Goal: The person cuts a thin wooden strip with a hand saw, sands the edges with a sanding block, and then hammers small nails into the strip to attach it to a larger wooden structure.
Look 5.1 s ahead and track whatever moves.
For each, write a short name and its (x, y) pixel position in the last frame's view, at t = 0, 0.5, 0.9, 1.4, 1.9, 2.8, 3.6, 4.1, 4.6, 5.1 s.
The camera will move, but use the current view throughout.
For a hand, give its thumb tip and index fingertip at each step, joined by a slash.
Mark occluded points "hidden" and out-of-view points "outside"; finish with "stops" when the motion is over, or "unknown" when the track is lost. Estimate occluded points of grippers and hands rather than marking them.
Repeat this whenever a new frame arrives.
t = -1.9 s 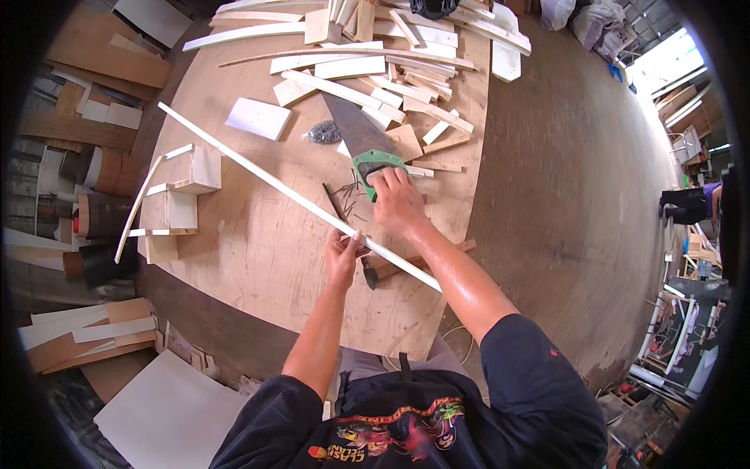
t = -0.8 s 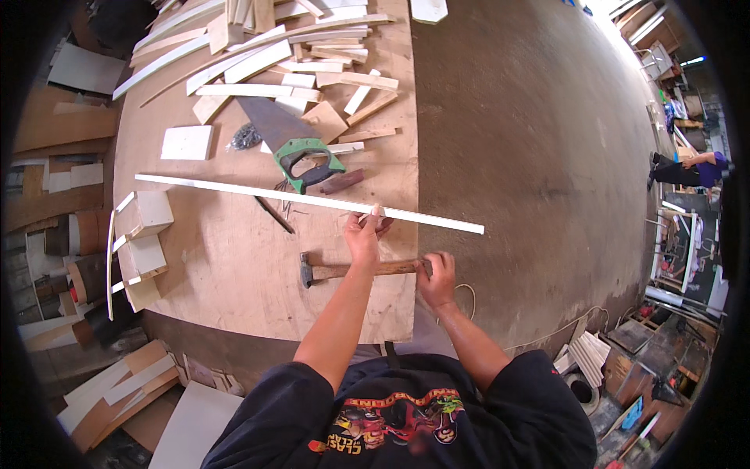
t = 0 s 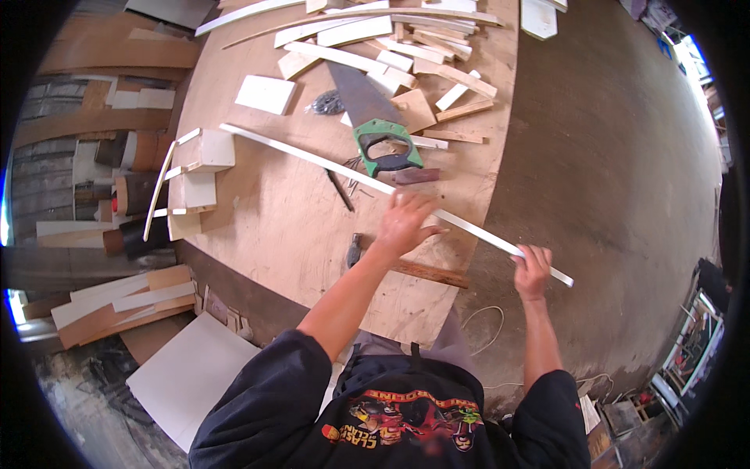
long thin white wooden strip: (389, 190) (419, 241) (404, 227) (402, 220) (399, 222) (391, 215) (396, 210) (399, 215) (415, 213) (426, 214)
hand saw with green handle: (370, 114) (370, 114) (370, 114) (370, 114) (371, 113) (511, 282) (495, 270) (479, 268) stops
left hand: (442, 229)/(439, 206) (485, 270)/(484, 255) (412, 235)/(410, 222) (454, 213)/(451, 202) (457, 204)/(454, 190) (468, 209)/(465, 204) (484, 192)/(474, 166) (490, 194)/(479, 165) (487, 192)/(485, 163) (487, 191)/(485, 162)
right hand: (514, 255)/(520, 247) (561, 280)/(566, 273) (498, 229)/(502, 220) (489, 227)/(496, 215) (382, 165)/(383, 152) (468, 330)/(477, 330) (452, 313)/(461, 317) (433, 312)/(439, 317) (430, 310)/(438, 312) (429, 308)/(436, 312)

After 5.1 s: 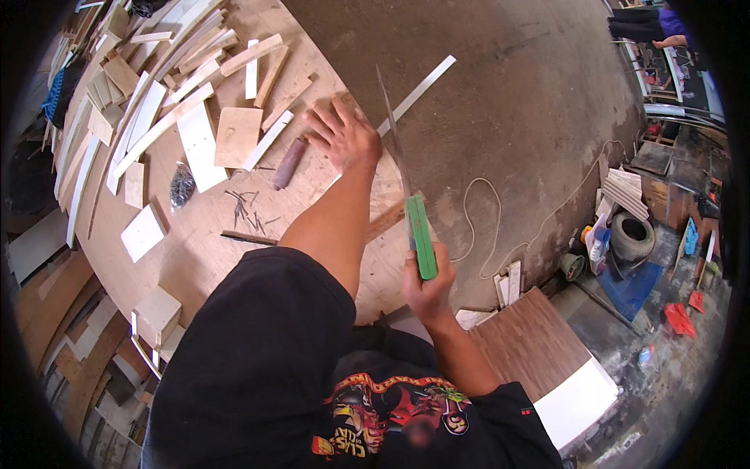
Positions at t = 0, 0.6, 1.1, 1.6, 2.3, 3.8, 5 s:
hand saw with green handle: (408, 188) (408, 180) (406, 178) (407, 181) (407, 186) (404, 188) (400, 154)
right hand: (409, 254)/(418, 251) (410, 250)/(418, 249) (408, 246)/(416, 246) (410, 248)/(417, 247) (411, 249)/(418, 250) (406, 246)/(415, 252) (398, 234)/(407, 232)

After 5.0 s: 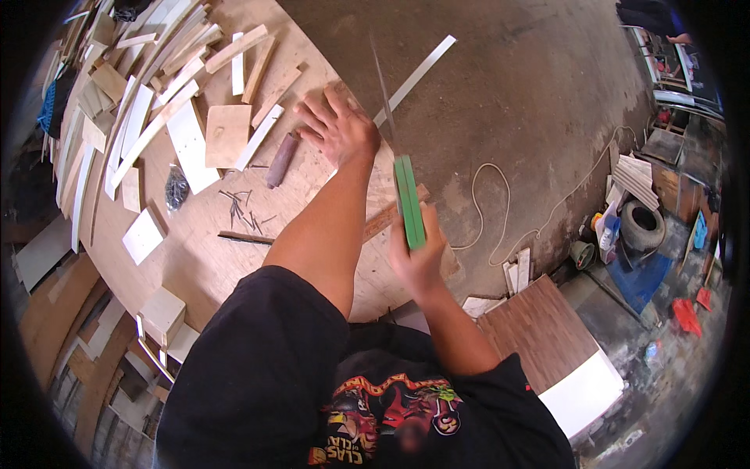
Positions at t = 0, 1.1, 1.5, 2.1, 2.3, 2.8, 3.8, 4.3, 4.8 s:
long thin white wooden strip: (330, 176) (330, 179) (329, 179) (328, 183) (330, 181) (327, 185) (321, 192) (319, 195) (317, 199)
hand saw with green handle: (397, 148) (397, 170) (398, 131) (397, 126) (397, 123) (394, 129) (396, 139) (399, 154) (397, 158)
right hand: (398, 232)/(408, 230) (398, 237)/(406, 238) (399, 207)/(406, 205) (399, 206)/(407, 204) (398, 201)/(405, 198) (396, 204)/(403, 196) (398, 208)/(404, 206) (401, 213)/(407, 213) (397, 213)/(406, 212)

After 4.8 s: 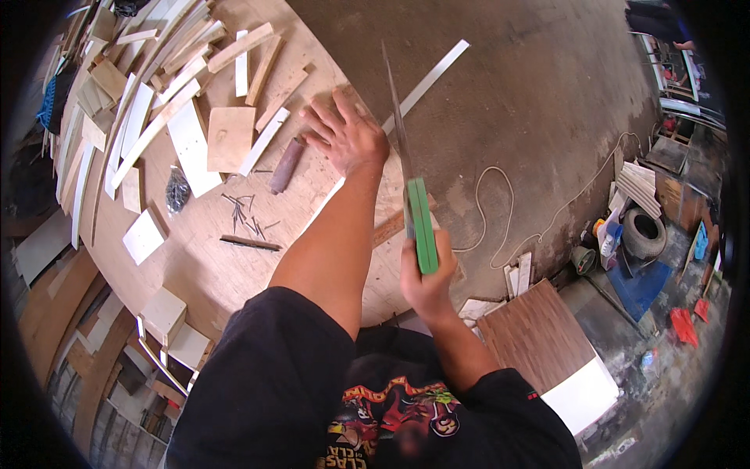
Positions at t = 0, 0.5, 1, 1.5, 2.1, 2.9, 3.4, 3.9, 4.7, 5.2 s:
long thin white wooden strip: (323, 204) (327, 203) (331, 200) (328, 200) (331, 199) (414, 124) (354, 229) (301, 265) (179, 267) (99, 133)
hand saw with green handle: (408, 168) (410, 171) (413, 160) (409, 162) (410, 142) (464, 200) (474, 173) (441, 170) (182, 28) (172, 21)
left hand: (360, 111)/(334, 89) (361, 113)/(333, 90) (362, 111)/(334, 89) (363, 110)/(335, 87) (361, 115)/(333, 92) (355, 108)/(327, 89) (352, 115)/(324, 102) (327, 204)/(312, 199) (310, 146)/(301, 139) (237, 98)/(228, 87)
right hand: (406, 224)/(415, 224) (409, 225)/(415, 224) (407, 220)/(415, 222) (411, 217)/(415, 216) (408, 210)/(415, 205) (449, 264)/(459, 257) (467, 241)/(477, 234) (460, 229)/(468, 220) (246, 68)/(234, 45) (236, 57)/(231, 42)

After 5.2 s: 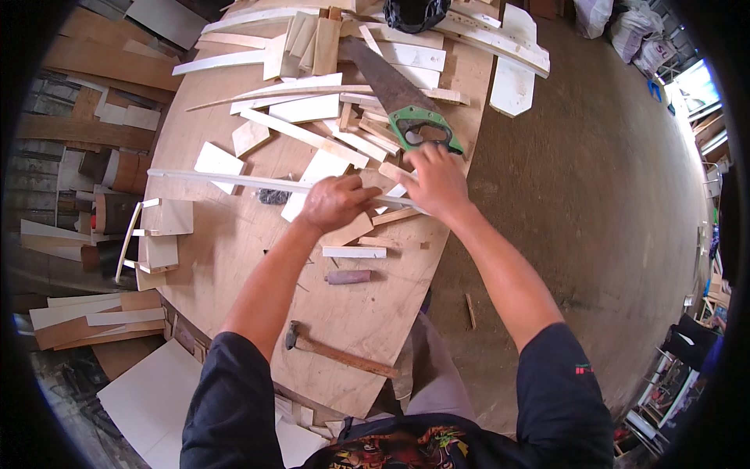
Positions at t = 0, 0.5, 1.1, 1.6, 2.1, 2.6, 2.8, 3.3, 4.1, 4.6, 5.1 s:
long thin white wooden strip: (293, 186) (289, 146) (284, 128) stops
short white wooden strip piece: (471, 311) (471, 311) (471, 311) (471, 311) (471, 311) (477, 305) (476, 306) (498, 349) (433, 419) (356, 447) (292, 407)
left hand: (374, 206)/(377, 192) (336, 175)/(333, 150) (469, 303)/(468, 300) (467, 306)/(460, 304) (461, 306)/(449, 305) (468, 306)/(458, 305) (476, 307)/(473, 310) (496, 331)/(488, 336) (398, 403)/(407, 410) (346, 464)/(349, 449) (279, 418)/(298, 413)
right hand: (403, 177)/(412, 160) (383, 187)/(387, 183) (466, 322)/(475, 312) (460, 325)/(468, 317) (460, 326)/(462, 317) (468, 324)/(470, 317) (474, 332)/(479, 324) (517, 373)/(519, 367) (482, 449)/(472, 446) (364, 456)/(363, 457) (307, 413)/(308, 413)

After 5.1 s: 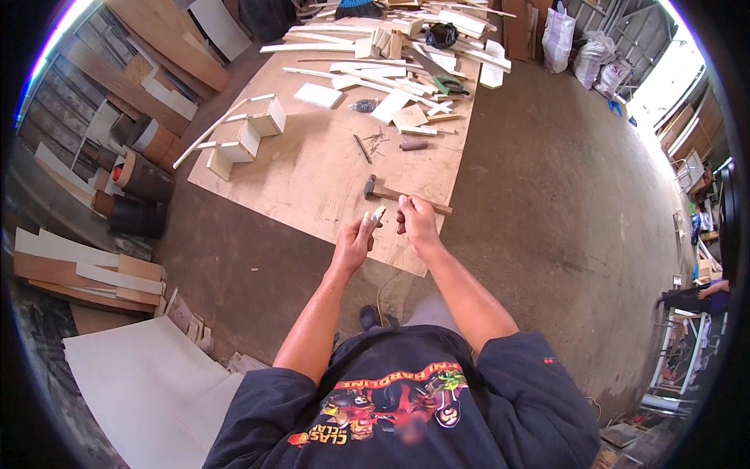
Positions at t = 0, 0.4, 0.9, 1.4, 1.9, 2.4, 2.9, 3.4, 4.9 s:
short white wooden strip piece: (375, 219) (358, 194) (355, 190) (339, 187) (289, 186) (266, 193) (259, 196) (259, 198) (263, 191)
purplish-brown sanding block: (414, 145) (414, 145) (407, 152) (363, 137) (291, 160) (257, 170) (249, 168) (250, 172) (261, 165)
left hand: (368, 216)/(379, 228) (351, 190)/(363, 203) (355, 164)/(364, 171) (343, 160)/(355, 173) (288, 175)/(300, 185) (267, 183)/(279, 190) (260, 178)/(274, 186) (260, 182)/(273, 191) (263, 175)/(277, 186)
right hand: (400, 198)/(395, 209) (402, 178)/(408, 173) (407, 163)/(410, 156) (364, 146)/(365, 141) (302, 159)/(305, 157) (273, 166)/(277, 162) (265, 164)/(268, 159) (266, 170)/(270, 165) (272, 165)/(277, 163)

